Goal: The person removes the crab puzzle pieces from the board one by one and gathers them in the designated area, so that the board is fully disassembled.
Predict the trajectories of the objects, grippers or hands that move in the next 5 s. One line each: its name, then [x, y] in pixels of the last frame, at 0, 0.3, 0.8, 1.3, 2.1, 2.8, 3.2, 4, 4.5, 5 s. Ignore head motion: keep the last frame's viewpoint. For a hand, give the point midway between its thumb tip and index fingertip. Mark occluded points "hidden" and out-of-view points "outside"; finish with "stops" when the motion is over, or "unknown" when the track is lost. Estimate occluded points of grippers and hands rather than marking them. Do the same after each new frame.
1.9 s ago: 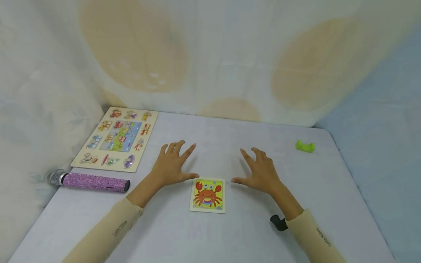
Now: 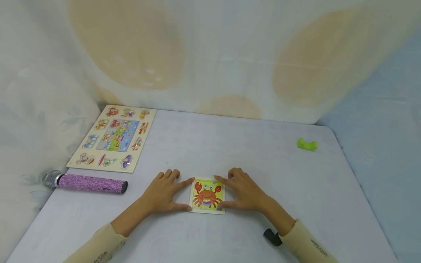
left hand: [194, 194] [194, 193] [195, 193] [195, 193] [196, 194] [198, 188] [196, 188] [198, 188] [199, 183] [199, 183]
right hand: [217, 192] [207, 190] [199, 189] [199, 188] [204, 183] [209, 189] stops

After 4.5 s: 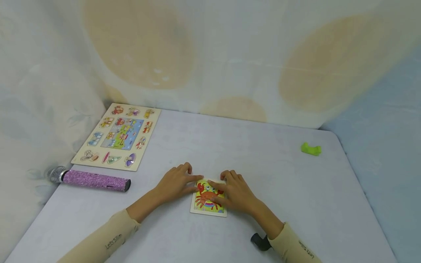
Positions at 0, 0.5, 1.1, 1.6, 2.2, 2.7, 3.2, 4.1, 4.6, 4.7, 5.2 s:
yellow puzzle piece with red crab claw: [201, 186] [201, 186] [201, 186] [202, 186] [202, 187] [202, 185] [210, 177] [231, 152] stops
left hand: [202, 184] [202, 183] [201, 184] [203, 184] [199, 192] stops
right hand: [210, 191] [210, 191] [210, 191] [211, 191] [207, 188] [205, 184] [213, 175] [235, 152] [224, 167] [219, 174] [216, 190]

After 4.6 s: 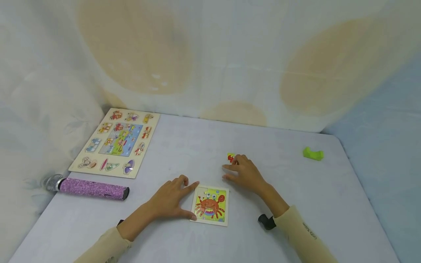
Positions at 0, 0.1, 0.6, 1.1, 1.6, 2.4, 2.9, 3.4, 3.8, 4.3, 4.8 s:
left hand: [199, 200] [199, 200] [198, 200] [199, 200] [199, 200] [199, 200] [199, 200] [202, 205] [207, 214] [207, 213] [207, 199]
right hand: [224, 173] [220, 181] [216, 197] [210, 198] [209, 193] [209, 195] [212, 189] [214, 193] [214, 193] [213, 193] [219, 195]

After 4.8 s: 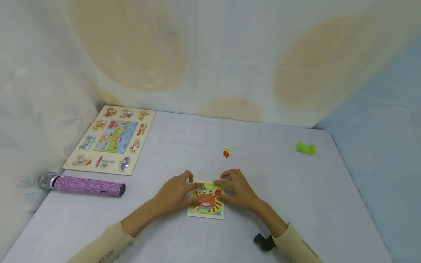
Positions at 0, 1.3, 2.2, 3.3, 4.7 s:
yellow puzzle piece with crab eyes: [207, 188] [208, 185] [206, 187] [239, 158] [242, 154]
left hand: [204, 194] [205, 183] [195, 197] stops
right hand: [216, 190] [218, 191] [208, 186] [243, 158] [221, 193]

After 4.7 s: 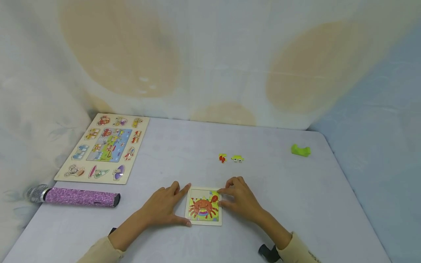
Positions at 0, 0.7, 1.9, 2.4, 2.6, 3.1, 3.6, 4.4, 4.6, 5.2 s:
yellow puzzle piece with red claw and blue bubble: [214, 197] [213, 198] [215, 199] [224, 196] [229, 193] [243, 183] [253, 169] [256, 160] stops
right hand: [218, 198] [216, 198] [217, 199] [226, 195] [231, 192] [246, 183] [257, 170] [253, 163] [234, 179] [205, 207]

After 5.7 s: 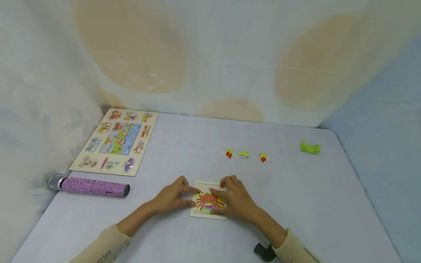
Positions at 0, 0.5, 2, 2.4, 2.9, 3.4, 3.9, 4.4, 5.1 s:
right hand: [210, 200] [211, 200] [210, 200] [210, 200] [211, 200] [211, 200] [200, 192] stops

